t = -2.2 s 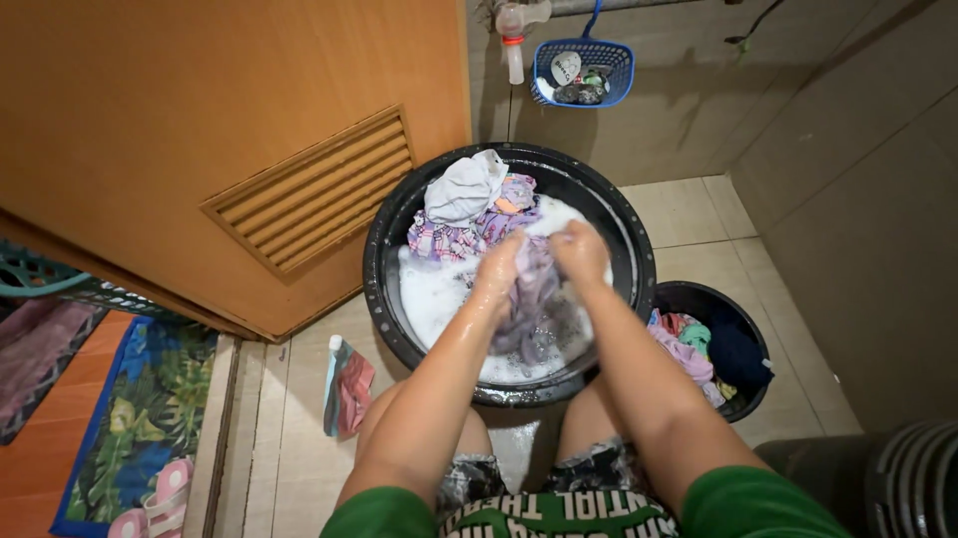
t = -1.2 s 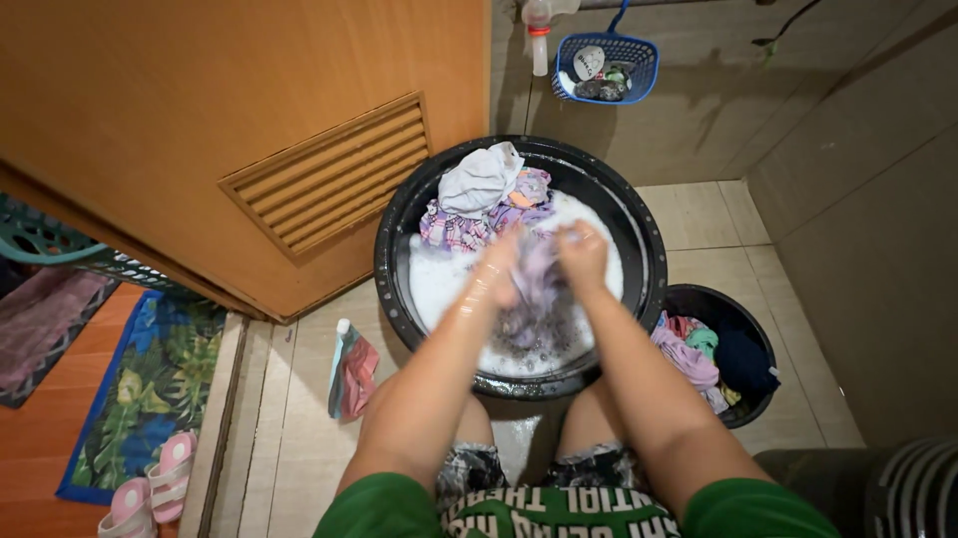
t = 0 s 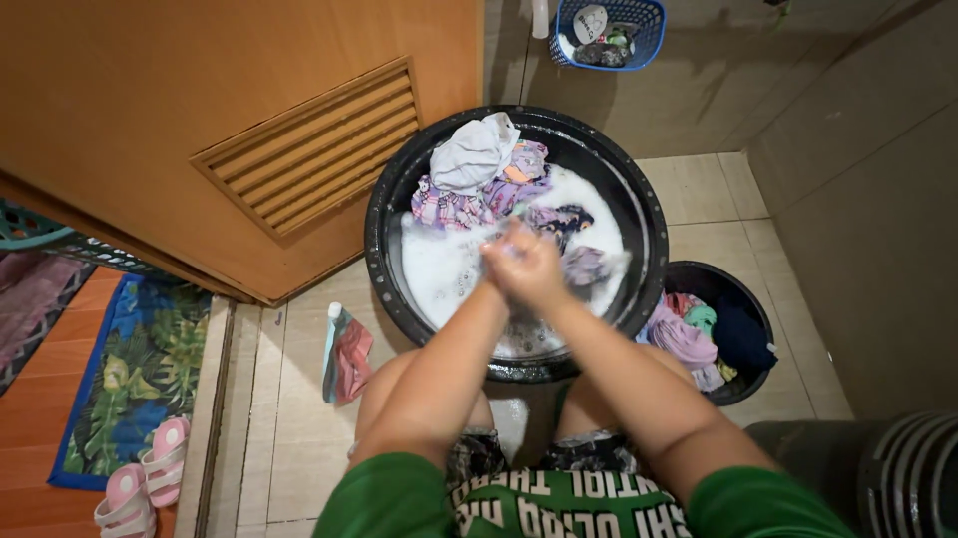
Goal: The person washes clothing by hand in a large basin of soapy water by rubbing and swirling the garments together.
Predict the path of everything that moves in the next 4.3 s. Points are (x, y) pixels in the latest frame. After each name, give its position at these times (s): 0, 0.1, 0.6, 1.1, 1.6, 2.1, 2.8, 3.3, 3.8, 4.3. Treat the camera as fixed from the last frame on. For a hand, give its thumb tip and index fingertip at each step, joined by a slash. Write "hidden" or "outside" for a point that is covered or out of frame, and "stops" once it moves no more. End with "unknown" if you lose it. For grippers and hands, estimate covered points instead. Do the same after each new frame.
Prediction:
lilac printed garment: (546, 263) (534, 273) (543, 261) (537, 243) (535, 245) (520, 235) (535, 265) (520, 276) (530, 241) (538, 239)
left hand: (519, 217)/(529, 223) (532, 230)/(538, 239) (555, 243)/(558, 240) (518, 213)/(524, 207) (525, 219)/(534, 206) (499, 190)/(516, 193) (535, 220)/(542, 225) (504, 287)/(499, 273) (527, 239)/(534, 225) (534, 252)/(539, 229)
right hand: (510, 237)/(513, 240) (533, 205)/(538, 218) (555, 207)/(552, 212) (556, 260)/(557, 252) (561, 271)/(563, 257) (554, 253)/(549, 237) (536, 219)/(546, 220) (540, 275)/(533, 266) (567, 228)/(554, 222) (564, 244)/(547, 228)

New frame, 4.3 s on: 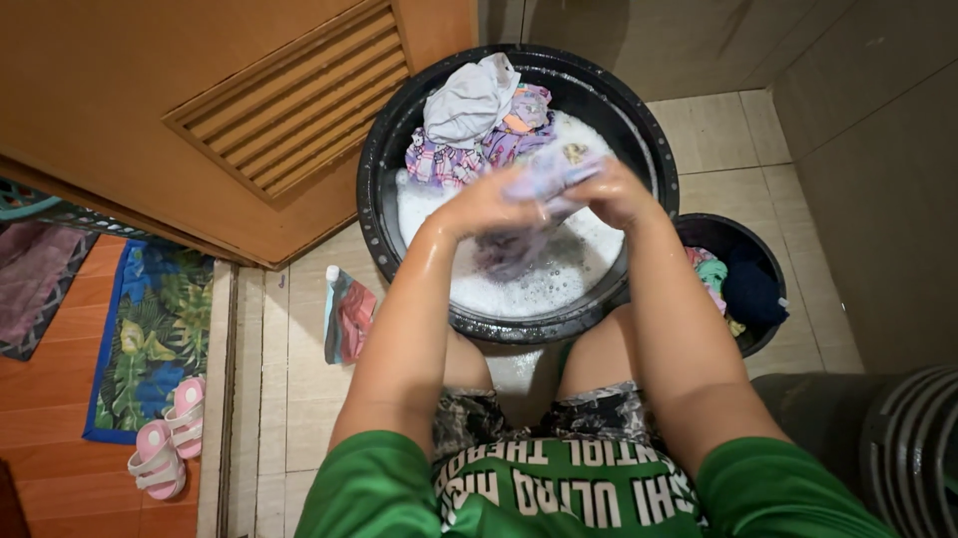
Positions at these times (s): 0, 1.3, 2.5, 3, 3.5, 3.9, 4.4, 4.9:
lilac printed garment: (539, 197) (520, 219) (519, 231) (528, 222) (520, 218) (525, 237) (528, 220) (515, 244)
left hand: (534, 212)/(540, 186) (518, 169)/(534, 173) (523, 159)/(527, 170) (535, 194)/(522, 199) (492, 150)/(509, 149) (503, 167)/(528, 173) (534, 174)/(528, 172) (528, 198)/(528, 185)
right hand: (566, 202)/(549, 185) (500, 184)/(509, 194) (536, 190)/(545, 177) (586, 144)/(574, 147) (547, 180)/(553, 167) (517, 188)/(522, 182) (560, 139)/(569, 156) (538, 172)/(537, 177)

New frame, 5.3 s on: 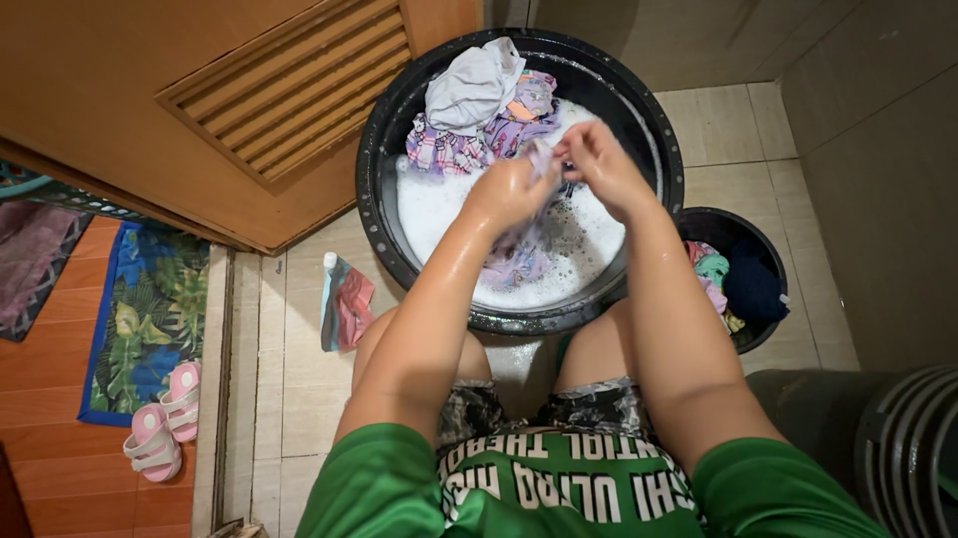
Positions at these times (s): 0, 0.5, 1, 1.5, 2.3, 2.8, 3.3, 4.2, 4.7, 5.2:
lilac printed garment: (524, 227) (526, 224) (538, 215) (553, 201) (518, 183) (538, 220) (531, 206) (529, 202) (534, 222) (548, 225)
left hand: (555, 173)/(542, 185) (502, 141)/(524, 152) (541, 157)/(550, 161) (538, 191)/(540, 183) (489, 125)/(505, 136) (524, 167)/(538, 185) (537, 136)/(543, 170) (513, 147)/(518, 163) (546, 224)/(542, 198) (532, 212)/(526, 195)
right hand: (570, 139)/(564, 138) (508, 189)/(516, 184) (561, 148)/(571, 148) (584, 145)/(571, 153) (549, 217)/(547, 207) (540, 149)/(548, 162) (543, 184)/(536, 163) (565, 150)/(571, 158) (537, 174)/(533, 179) (579, 169)/(583, 166)

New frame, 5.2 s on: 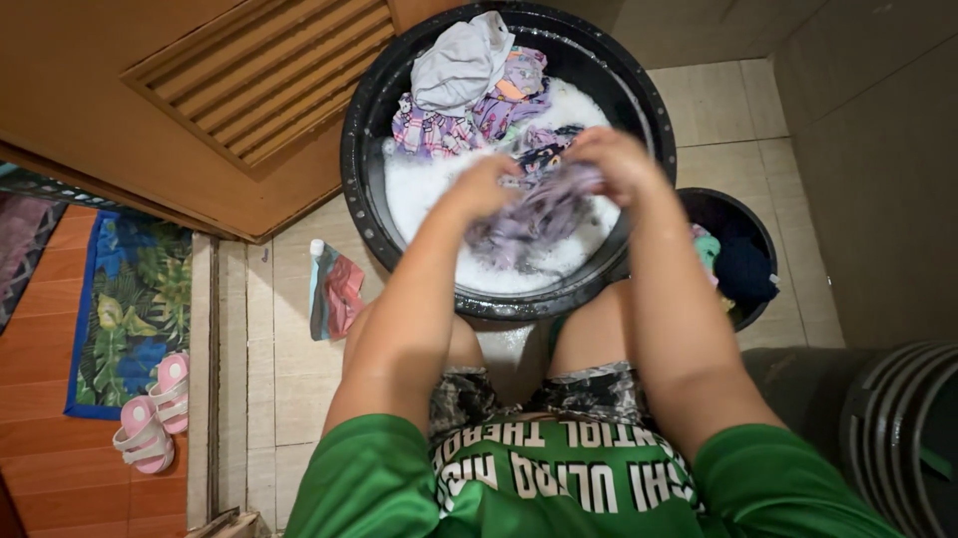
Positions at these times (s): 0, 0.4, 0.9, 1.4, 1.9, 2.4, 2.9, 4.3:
lilac printed garment: (539, 209) (539, 195) (539, 195) (511, 205) (538, 203) (544, 193) (561, 182) (529, 207)
left hand: (523, 197)/(516, 179) (548, 172)/(549, 160) (555, 172)/(550, 172) (499, 143)/(518, 147) (543, 160)/(554, 164) (548, 189)/(549, 184) (536, 231)/(530, 220) (533, 163)/(529, 154)
right hand: (570, 152)/(573, 149) (566, 146)/(559, 140) (553, 140)/(561, 141) (511, 162)/(519, 156) (565, 150)/(572, 151) (584, 154)/(574, 150) (609, 128)/(614, 100) (557, 126)/(573, 120)

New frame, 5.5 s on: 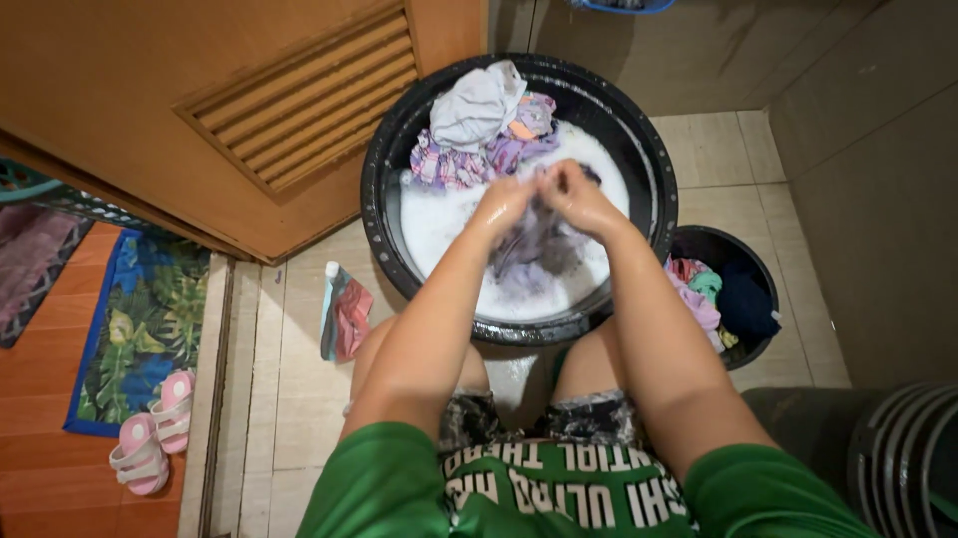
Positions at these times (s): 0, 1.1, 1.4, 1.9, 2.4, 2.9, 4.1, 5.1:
lilac printed garment: (531, 239) (561, 214) (500, 186) (520, 240) (536, 233) (559, 208) (511, 204) (509, 210)
left hand: (535, 177)/(536, 188) (572, 186)/(573, 199) (399, 129)/(452, 121) (529, 177)/(542, 183) (539, 232)/(536, 211) (532, 223)/(531, 203) (468, 141)/(502, 149) (453, 152)/(473, 159)
right hand: (543, 180)/(559, 165) (584, 155)/(595, 148) (549, 178)/(549, 175) (521, 197)/(526, 200) (548, 191)/(550, 192) (605, 170)/(581, 165) (554, 183)/(543, 168) (529, 186)/(529, 190)

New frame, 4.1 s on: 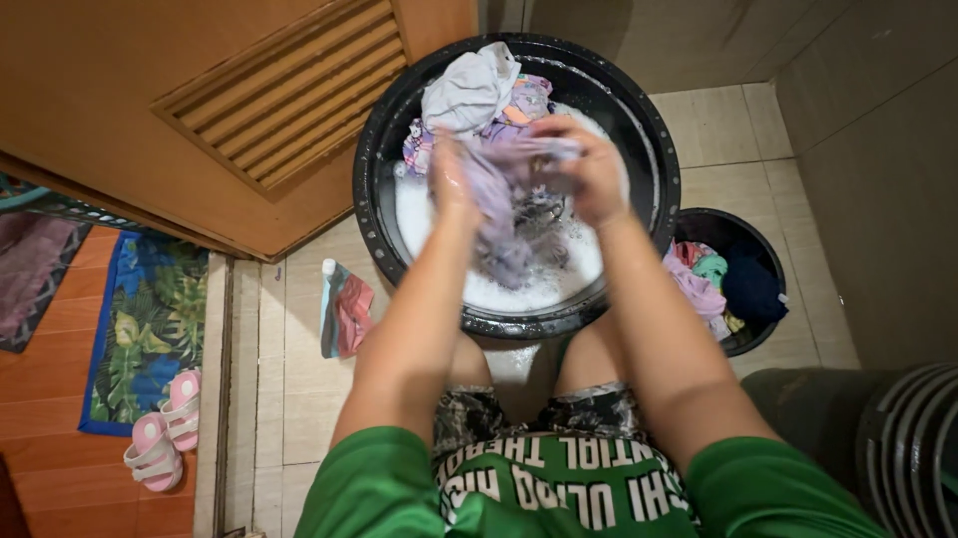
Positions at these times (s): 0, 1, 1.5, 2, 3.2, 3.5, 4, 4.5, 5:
lilac printed garment: (506, 197) (504, 203) (526, 228) (530, 222) (535, 199) (553, 218) (515, 206) (565, 211) (523, 226)
left hand: (460, 133)/(495, 140) (445, 145)/(467, 151) (532, 171)/(537, 178) (519, 233)/(517, 224) (533, 178)/(544, 165) (558, 228)/(545, 237) (508, 159)/(525, 162) (558, 183)/(565, 193) (541, 181)/(536, 168)
right hand: (549, 176)/(537, 160) (524, 178)/(525, 182) (526, 166)/(529, 171) (545, 203)/(537, 195) (565, 226)/(560, 215) (553, 177)/(547, 165) (532, 159)/(530, 147) (585, 130)/(598, 147) (551, 165)/(542, 157)

